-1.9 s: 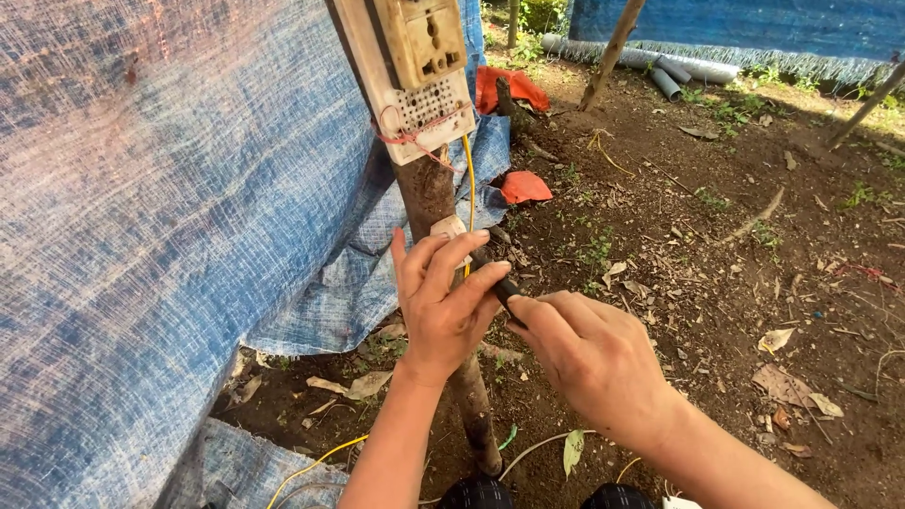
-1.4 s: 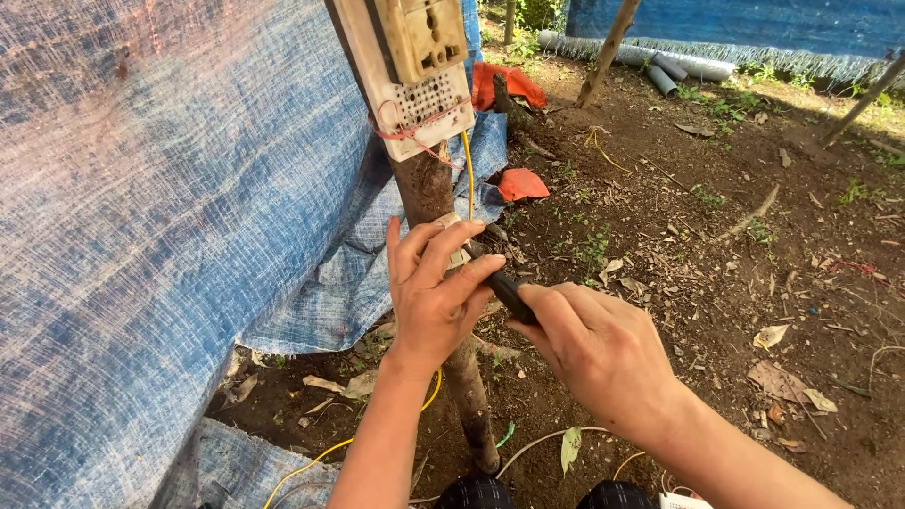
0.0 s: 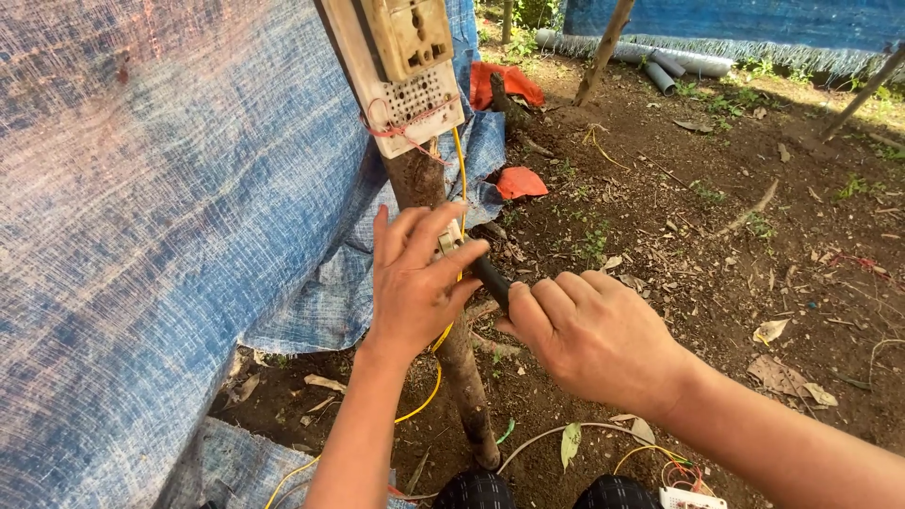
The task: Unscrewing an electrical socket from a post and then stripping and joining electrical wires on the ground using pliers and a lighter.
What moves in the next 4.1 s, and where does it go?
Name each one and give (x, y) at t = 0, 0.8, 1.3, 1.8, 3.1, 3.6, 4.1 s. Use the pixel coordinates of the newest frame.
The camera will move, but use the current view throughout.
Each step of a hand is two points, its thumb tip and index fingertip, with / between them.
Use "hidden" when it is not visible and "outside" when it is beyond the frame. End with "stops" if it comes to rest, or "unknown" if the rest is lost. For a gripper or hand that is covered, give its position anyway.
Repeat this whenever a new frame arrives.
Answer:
black-handled screwdriver: (495, 284) (494, 263) (485, 258) (492, 259) (511, 276) (511, 273) (551, 274)
left hand: (481, 277)/(483, 245) (486, 248)/(402, 183) (481, 249)/(402, 186) (489, 245)/(403, 186) (509, 258)/(425, 197) (495, 247)/(400, 193) (492, 271)/(407, 210)
right hand: (508, 318)/(522, 294) (530, 286)/(502, 246) (516, 277)/(492, 238) (520, 276)/(509, 247) (550, 295)/(523, 257) (519, 287)/(520, 279) (563, 291)/(572, 281)

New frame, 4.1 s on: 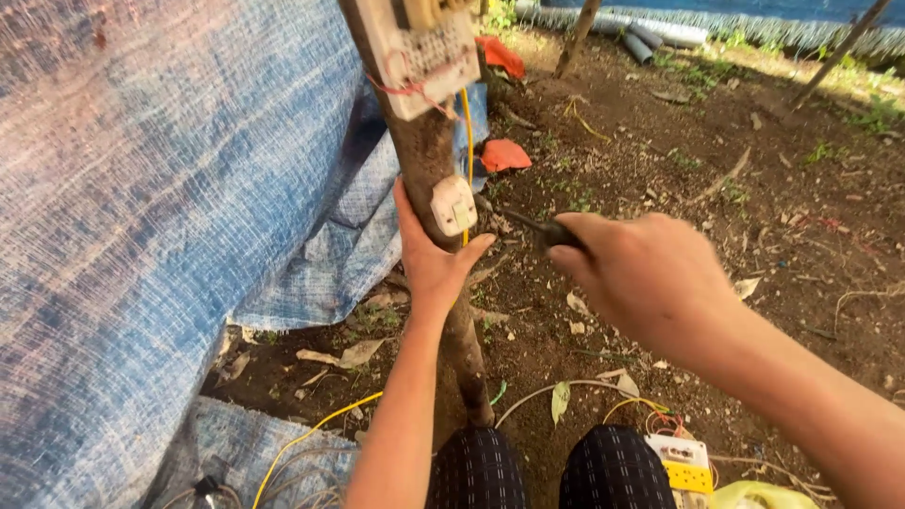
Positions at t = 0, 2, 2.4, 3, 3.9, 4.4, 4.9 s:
black-handled screwdriver: (554, 233) (567, 401) (585, 427) (586, 426) (588, 435) (597, 436) (589, 448)
right hand: (568, 249)/(575, 240) (570, 415)/(565, 393) (592, 447)/(589, 416) (591, 436)/(589, 409) (593, 449)/(591, 419) (604, 447)/(603, 422) (599, 462)/(595, 430)

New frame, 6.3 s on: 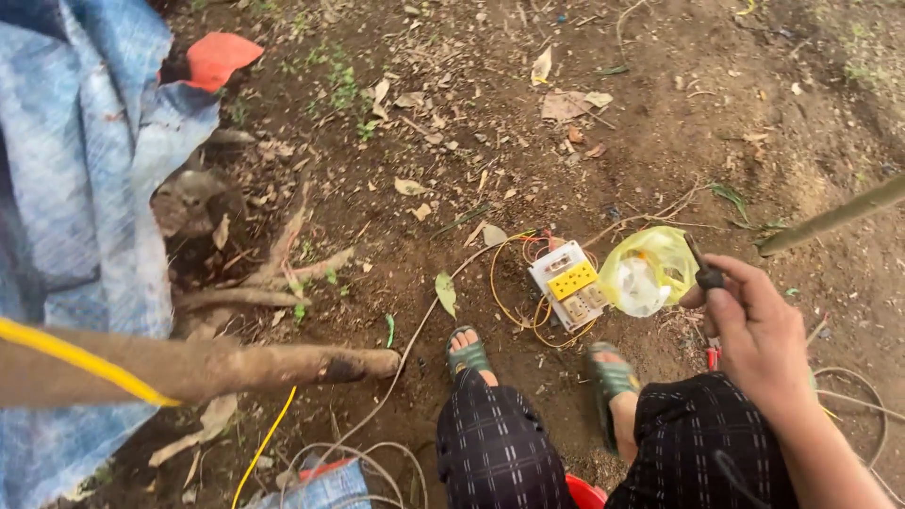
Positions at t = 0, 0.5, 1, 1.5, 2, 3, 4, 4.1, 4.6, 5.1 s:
black-handled screwdriver: (708, 277) (670, 282) (719, 348) (681, 301) (634, 288) (603, 327) stops
white socket board with yellow outlet and attached wires: (570, 284) (570, 284) (570, 284) (570, 263) (604, 234) (524, 288) stops
right hand: (706, 295)/(703, 260) (674, 301)/(665, 272) (730, 362)/(715, 336) (689, 312)/(674, 290) (619, 292)/(613, 288) (589, 326)/(579, 323) stops

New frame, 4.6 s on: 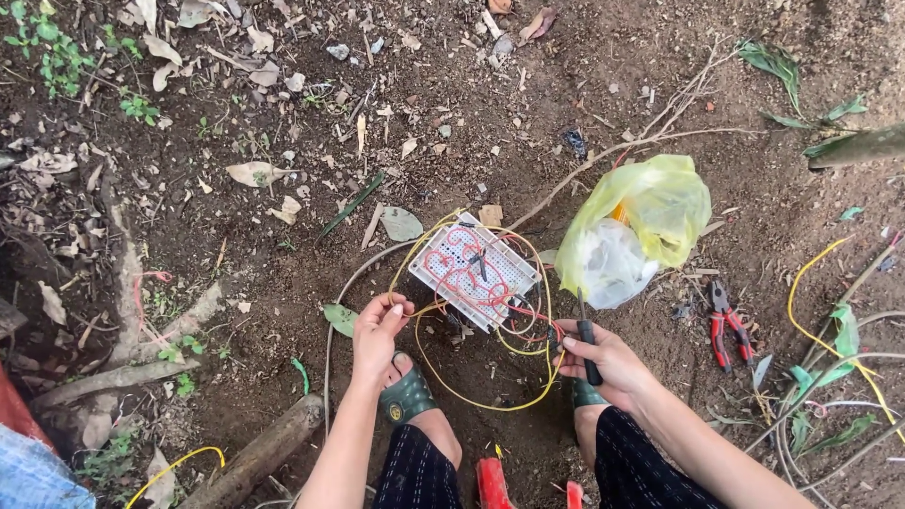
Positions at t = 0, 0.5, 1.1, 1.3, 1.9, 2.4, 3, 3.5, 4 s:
black-handled screwdriver: (587, 339) (588, 337) (584, 334) (583, 335) (583, 334) (602, 325) stops
white socket board with yellow outlet and attached wires: (474, 271) (473, 271) (476, 269) (475, 269) (475, 271) (459, 266) (384, 183) (392, 182) (392, 182)
long grey-brown cable: (328, 356) (328, 356) (328, 356) (328, 356) (328, 356) (328, 356) (328, 356) (328, 356) (311, 297)
left hand: (400, 307)/(405, 299) (401, 312)/(404, 303) (403, 314)/(407, 305) (433, 341)/(438, 337) (487, 414)/(497, 363) (414, 309)/(429, 297) (388, 264)/(388, 243) (357, 314)/(321, 286) (308, 285)/(312, 278)
right hand: (563, 339)/(557, 322) (567, 336)/(560, 320) (563, 341)/(555, 320) (563, 343)/(555, 320) (566, 348)/(554, 323) (585, 328)/(572, 308) stops

